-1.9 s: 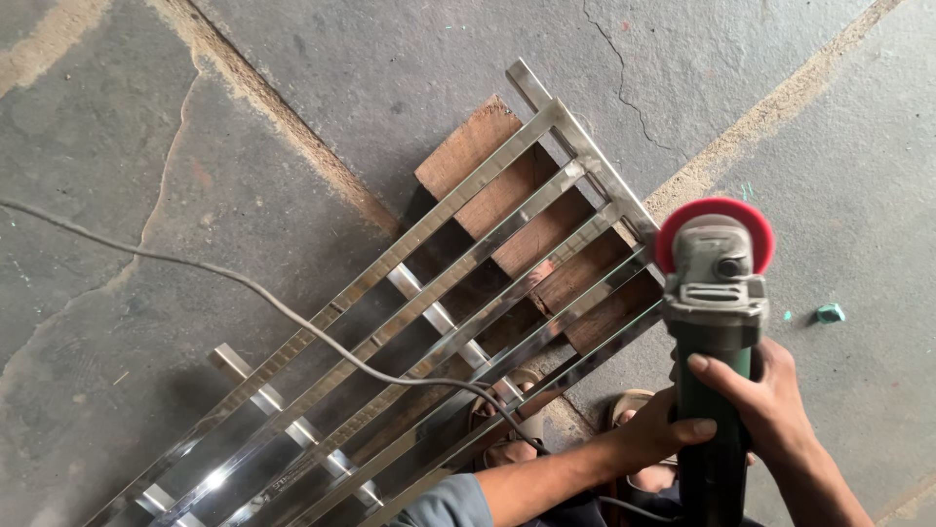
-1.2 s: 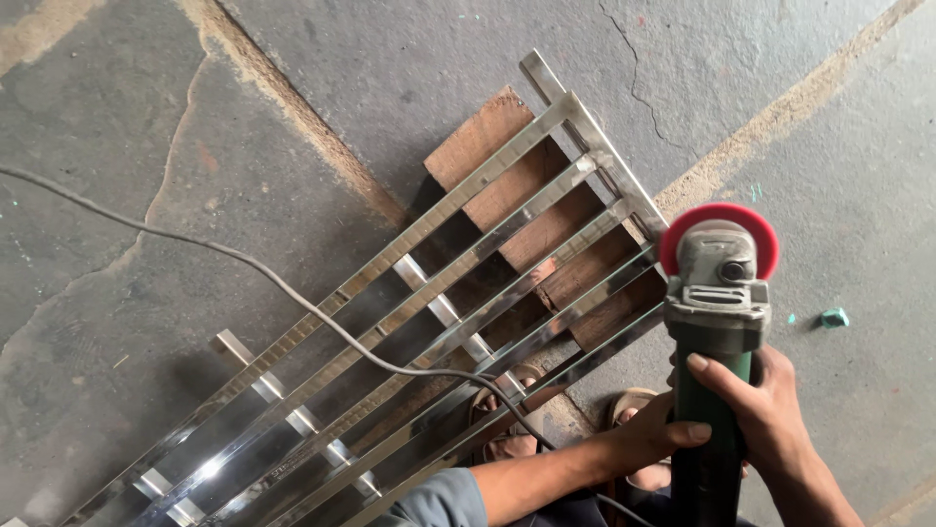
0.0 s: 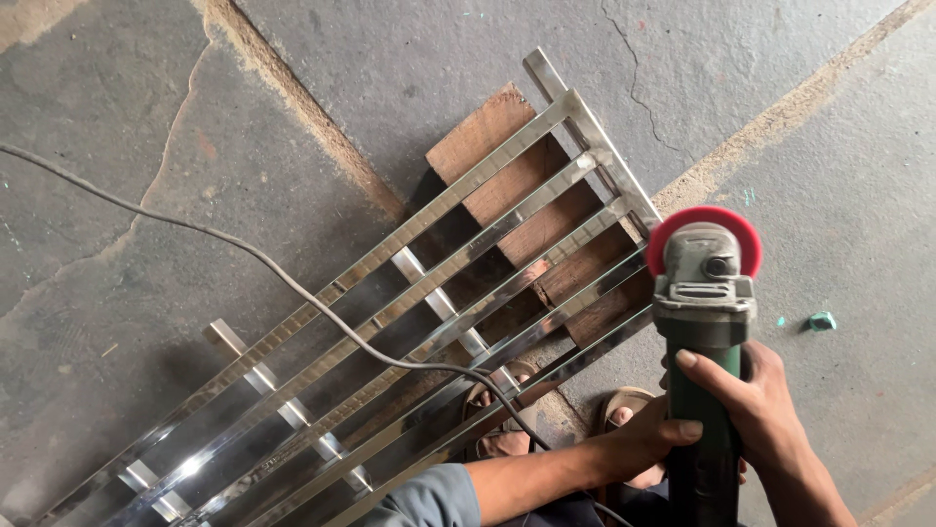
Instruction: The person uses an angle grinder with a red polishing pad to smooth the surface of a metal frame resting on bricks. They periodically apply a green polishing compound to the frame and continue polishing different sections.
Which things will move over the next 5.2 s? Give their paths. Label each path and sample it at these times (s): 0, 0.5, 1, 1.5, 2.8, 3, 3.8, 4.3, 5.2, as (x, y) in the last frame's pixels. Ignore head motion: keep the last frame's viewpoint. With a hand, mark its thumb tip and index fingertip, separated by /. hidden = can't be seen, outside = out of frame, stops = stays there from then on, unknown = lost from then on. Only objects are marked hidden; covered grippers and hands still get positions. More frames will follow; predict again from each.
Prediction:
green angle grinder with red polishing pad: (703, 360) (693, 350) (624, 354) (580, 336) (588, 342) (581, 339) (582, 340) (583, 342) (590, 343)
left hand: (692, 422)/(722, 427) (673, 397)/(688, 413) (621, 423)/(608, 442) (560, 391)/(543, 407) (566, 390)/(566, 435) (550, 385)/(554, 427) (548, 388)/(558, 431) (555, 389)/(560, 440) (565, 391)/(561, 441)
right hand: (690, 359)/(685, 354) (699, 332)/(665, 334) (653, 355)/(595, 320) (634, 338)/(576, 311) (630, 333)/(572, 311) (625, 326)/(571, 306) (625, 329)/(572, 305) stops

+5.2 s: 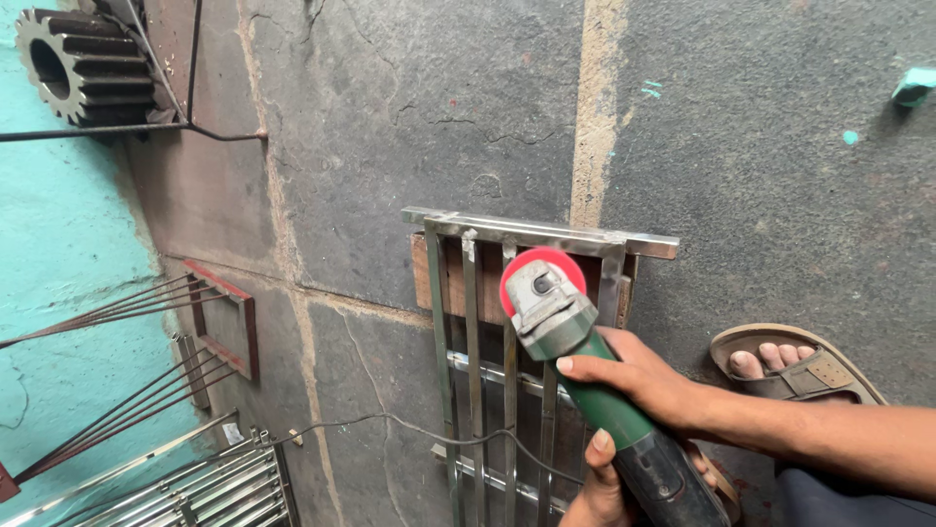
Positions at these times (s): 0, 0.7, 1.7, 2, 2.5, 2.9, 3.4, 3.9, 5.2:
green angle grinder with red polishing pad: (591, 376) (582, 368) (625, 370) (631, 365) (623, 364) (590, 377) stops
left hand: (582, 437)/(689, 465) (569, 426)/(676, 451) (633, 436)/(703, 430) (632, 431)/(708, 431) (615, 425)/(703, 456) (579, 434)/(689, 463) (564, 438)/(673, 452) (564, 428)/(669, 447) (569, 433)/(683, 455)
right hand: (569, 364)/(559, 360) (560, 354)/(560, 362) (608, 355)/(593, 347) (615, 352)/(598, 334) (605, 352)/(590, 334) (564, 364)/(562, 345) (555, 364)/(551, 355) (555, 357)/(546, 351) (562, 357)/(562, 351)

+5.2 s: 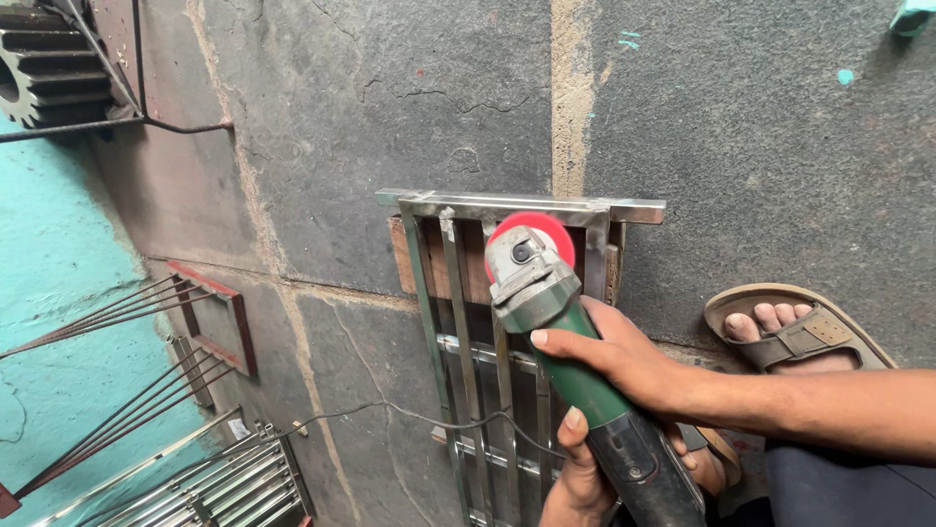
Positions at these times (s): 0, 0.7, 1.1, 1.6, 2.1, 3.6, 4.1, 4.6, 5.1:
green angle grinder with red polishing pad: (572, 353) (567, 364) (564, 366) (563, 372) (565, 375) (597, 356) (601, 351) stops
left hand: (552, 411)/(667, 429) (545, 427)/(665, 452) (543, 433)/(663, 457) (546, 437)/(663, 460) (545, 441)/(661, 465) (599, 415)/(640, 363) (604, 407)/(674, 385) (609, 414)/(671, 381) (616, 413)/(672, 380)
right hand: (545, 337)/(545, 329) (540, 347)/(540, 339) (537, 351)/(537, 341) (540, 359)/(544, 349) (541, 360)/(548, 352) (581, 339)/(563, 316) (583, 334)/(565, 311) (585, 342)/(567, 314) (591, 335)/(573, 310)

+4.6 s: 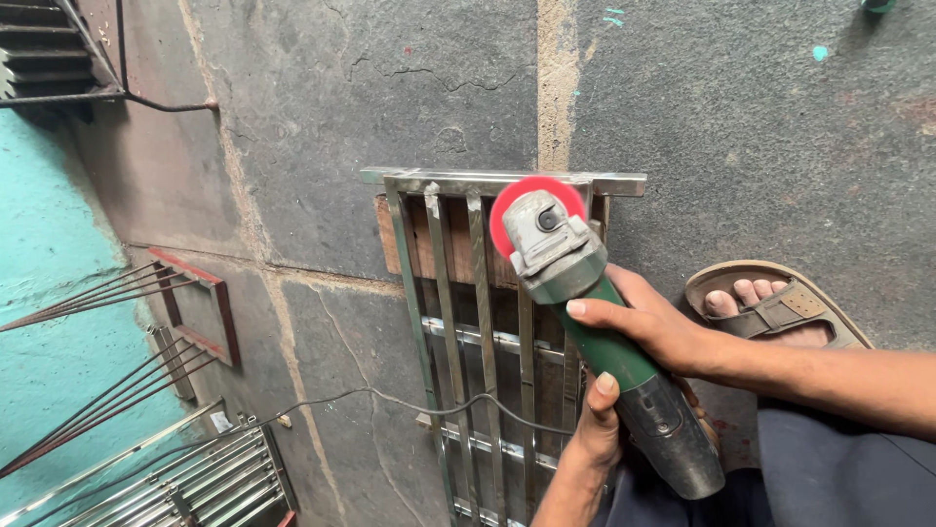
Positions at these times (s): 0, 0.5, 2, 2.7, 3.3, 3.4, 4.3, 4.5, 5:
green angle grinder with red polishing pad: (597, 325) (601, 322) (569, 348) (566, 332) (563, 330) (569, 333) (583, 326) (573, 331) (565, 324)
left hand: (603, 377)/(662, 353) (609, 377)/(664, 352) (567, 420)/(682, 417) (586, 424)/(682, 433) (556, 407)/(658, 381) (563, 406)/(670, 406) (577, 391)/(687, 375) (566, 392)/(674, 377) (556, 389)/(661, 375)
right hand: (581, 308)/(562, 287) (586, 303)/(569, 284) (533, 335)/(531, 311) (531, 307)/(521, 296) (529, 304)/(522, 293) (535, 311)/(538, 286) (553, 312)/(555, 287) (540, 322)/(546, 298) (532, 315)/(540, 306)

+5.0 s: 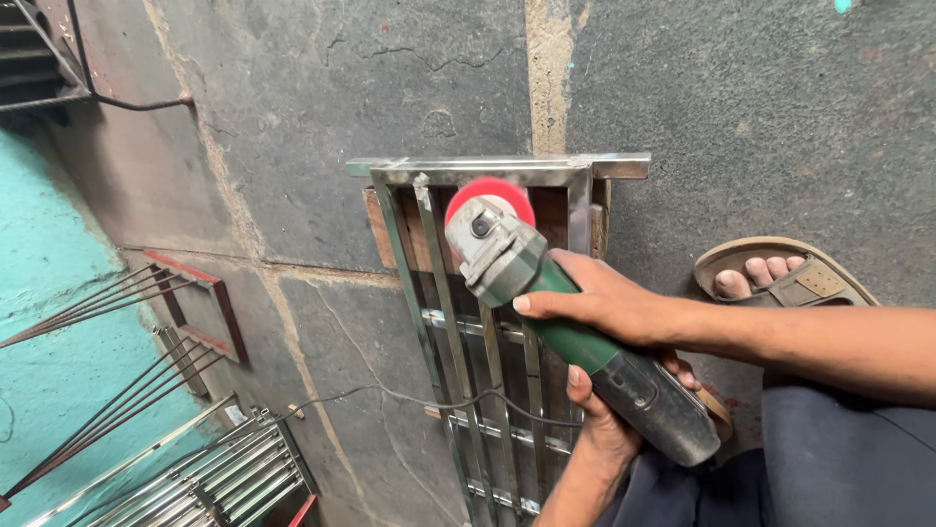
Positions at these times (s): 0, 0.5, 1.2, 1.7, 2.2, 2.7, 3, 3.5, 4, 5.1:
green angle grinder with red polishing pad: (560, 312) (534, 318) (364, 346) (419, 342) (439, 341) (456, 330) stops
green polishing compound block: outside outside outside outside (799, 73) (672, 160) (658, 168) (706, 122) (711, 131) (673, 151)
left hand: (553, 380)/(661, 360) (521, 377)/(617, 366) (424, 368)/(390, 352) (458, 358)/(412, 361) (478, 352)/(426, 361) (487, 345)/(434, 352) (489, 353)/(437, 358) (488, 352)/(435, 358) stops
right hand: (525, 307)/(533, 294) (509, 320)/(501, 294) (808, 17)/outside outside (749, 91)/(731, 77) (617, 194)/(584, 174) (615, 207)/(574, 194) (649, 171)/(621, 150) (667, 176)/(628, 158) (642, 197)/(596, 187)

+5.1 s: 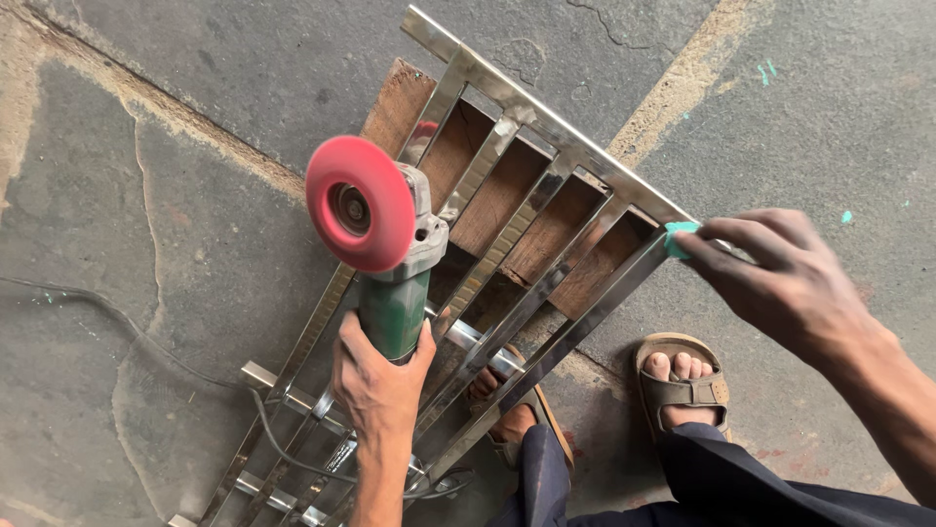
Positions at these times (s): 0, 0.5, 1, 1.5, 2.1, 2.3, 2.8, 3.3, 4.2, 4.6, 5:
green polishing compound block: (680, 239) (683, 228) (683, 234) (675, 248) (720, 215) (712, 224) (623, 198) (640, 192) (643, 207) (621, 200) (625, 206)
right hand: (701, 274)/(682, 243) (696, 257)/(678, 230) (701, 262)/(688, 236) (671, 271)/(672, 243) (706, 236)/(714, 209) (715, 245)/(720, 219) (638, 224)/(628, 194) (643, 210)/(658, 178) (649, 223)/(648, 193) (628, 220)/(633, 193) (627, 233)/(637, 202)

